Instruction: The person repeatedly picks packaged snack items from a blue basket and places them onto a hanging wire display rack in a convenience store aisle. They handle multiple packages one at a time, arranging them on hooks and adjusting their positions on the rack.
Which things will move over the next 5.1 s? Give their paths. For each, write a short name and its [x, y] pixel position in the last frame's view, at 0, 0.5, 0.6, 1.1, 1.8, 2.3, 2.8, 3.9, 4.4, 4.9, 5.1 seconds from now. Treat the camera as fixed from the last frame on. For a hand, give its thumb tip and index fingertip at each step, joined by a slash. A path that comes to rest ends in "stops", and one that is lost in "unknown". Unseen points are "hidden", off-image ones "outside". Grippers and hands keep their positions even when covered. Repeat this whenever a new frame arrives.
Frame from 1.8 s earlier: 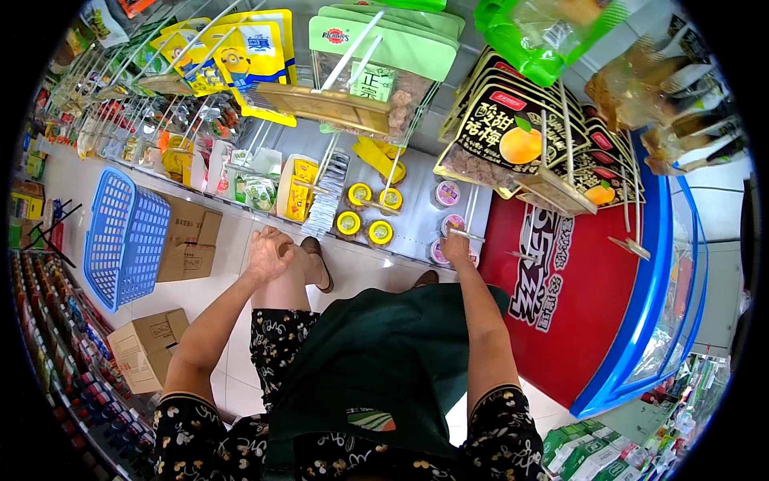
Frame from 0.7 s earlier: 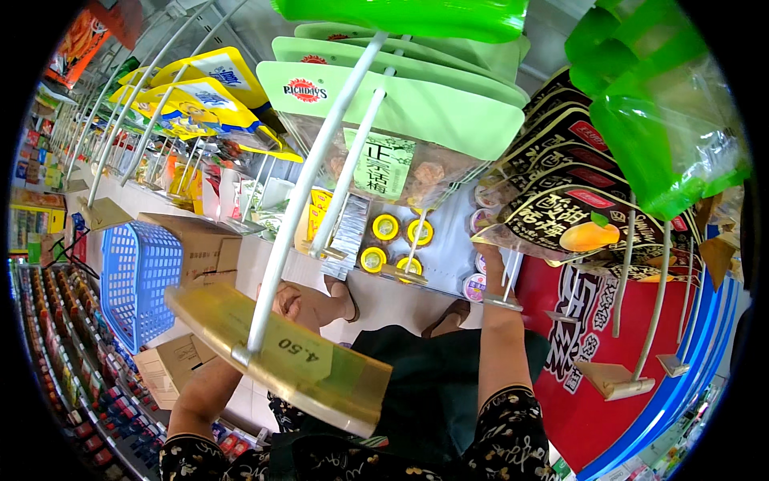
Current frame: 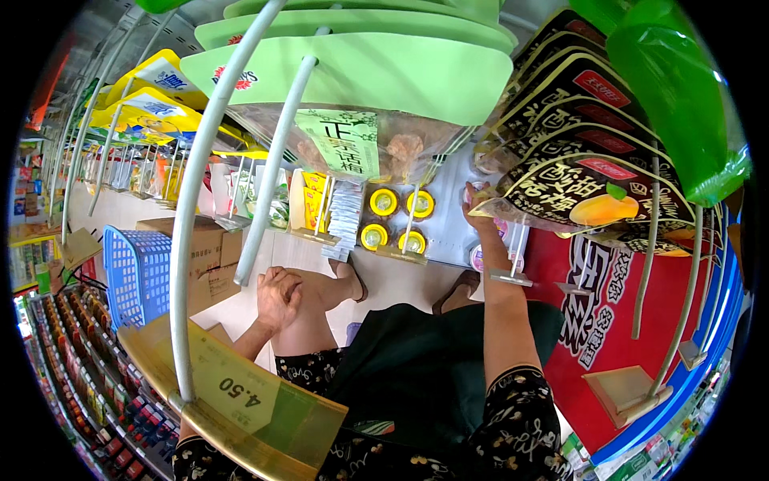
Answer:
small jar with pink-purple lid: [479, 196] [445, 247] stops
left hand: [298, 291]/[299, 284] [298, 290]/[298, 283] [298, 290]/[299, 284] [297, 290]/[298, 283] [297, 291]/[296, 284] [297, 286]/[297, 282] [299, 287]/[299, 280] [311, 362]/[318, 370] [270, 319]/[277, 325] [262, 332]/[268, 335] [255, 368]/[255, 369]
right hand: [470, 203]/[463, 183] [440, 248]/[433, 233] [444, 231]/[441, 214] [476, 181]/[482, 163] [474, 185]/[478, 163] [448, 233]/[445, 207] [416, 273]/[414, 251] [467, 336]/[478, 305] [444, 336]/[451, 329] [427, 388]/[425, 385] [435, 391]/[433, 388]

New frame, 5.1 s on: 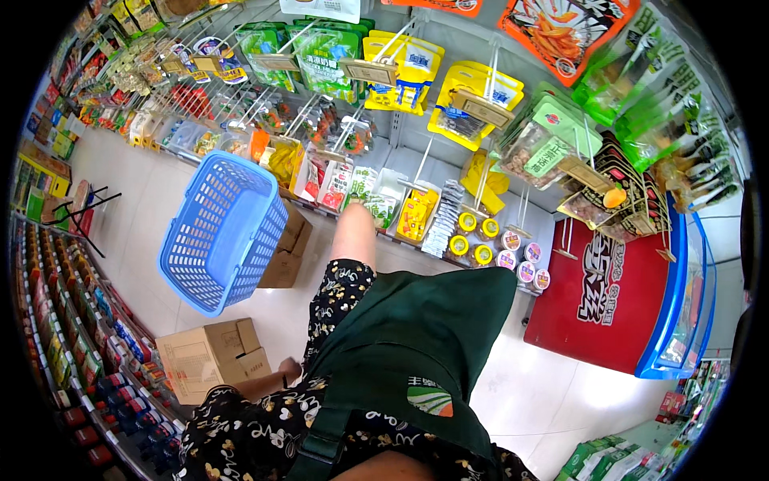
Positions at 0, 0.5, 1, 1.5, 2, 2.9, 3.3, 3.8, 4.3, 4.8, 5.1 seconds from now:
blue plastic shopping basket: [222, 233] [222, 233] [222, 233] [222, 233] [222, 233] [222, 233] [222, 233] [217, 229] [206, 217] [233, 228] [231, 237]
brown cardboard box: [286, 249] [286, 249] [286, 249] [286, 249] [286, 249] [286, 249] [286, 249] [286, 249] [286, 249] [279, 260] [278, 267]
left hand: [301, 363]/[297, 365] [263, 396]/[264, 400] [295, 395]/[294, 396] [317, 393]/[315, 393] [309, 403]/[307, 403] [311, 365]/[307, 362] [274, 314]/[271, 302] [241, 276]/[239, 267] [237, 258]/[232, 240] [266, 287]/[265, 293] [265, 287]/[260, 286]
right hand: [488, 381]/[485, 381] [505, 373]/[502, 372] [512, 330]/[509, 330] [508, 307]/[505, 305] [420, 323]/[420, 322] [413, 296]/[415, 294] [426, 265]/[428, 265] [425, 251]/[432, 236] [341, 223]/[339, 201] [289, 214]/[290, 196] [288, 224]/[288, 204]

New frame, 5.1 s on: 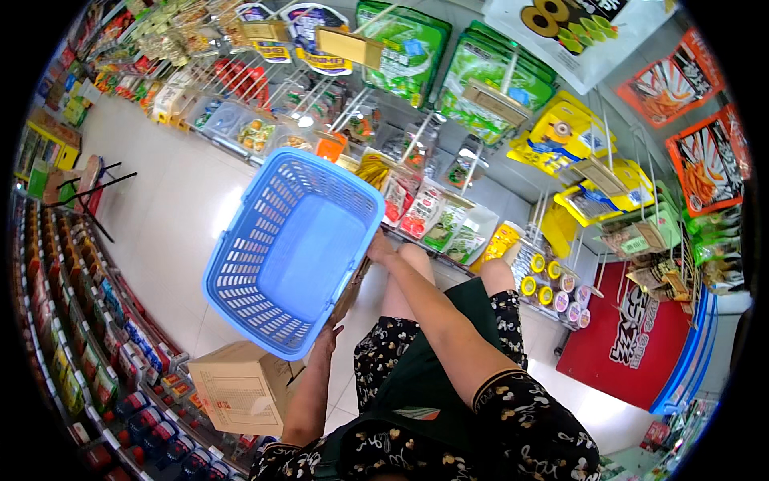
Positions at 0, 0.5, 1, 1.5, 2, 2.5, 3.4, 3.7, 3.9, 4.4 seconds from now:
blue plastic shopping basket: [294, 253] [306, 262] [339, 261] [339, 261] hidden hidden hidden hidden hidden [312, 238]
brown cardboard box: [348, 292] [367, 295] [388, 297] stops
left hand: [334, 314]/[324, 310] [343, 326]/[341, 319] [403, 356]/[395, 334] [341, 280]/[331, 265] [306, 249]/[298, 242] [305, 248]/[290, 243] [300, 251]/[291, 251] [299, 249]/[291, 249] [296, 248]/[289, 249] [314, 255]/[302, 242]
right hand: [360, 243]/[362, 220] [368, 247]/[365, 234] [414, 266]/[411, 249] [491, 324]/[518, 301] [493, 317]/[519, 295] stops

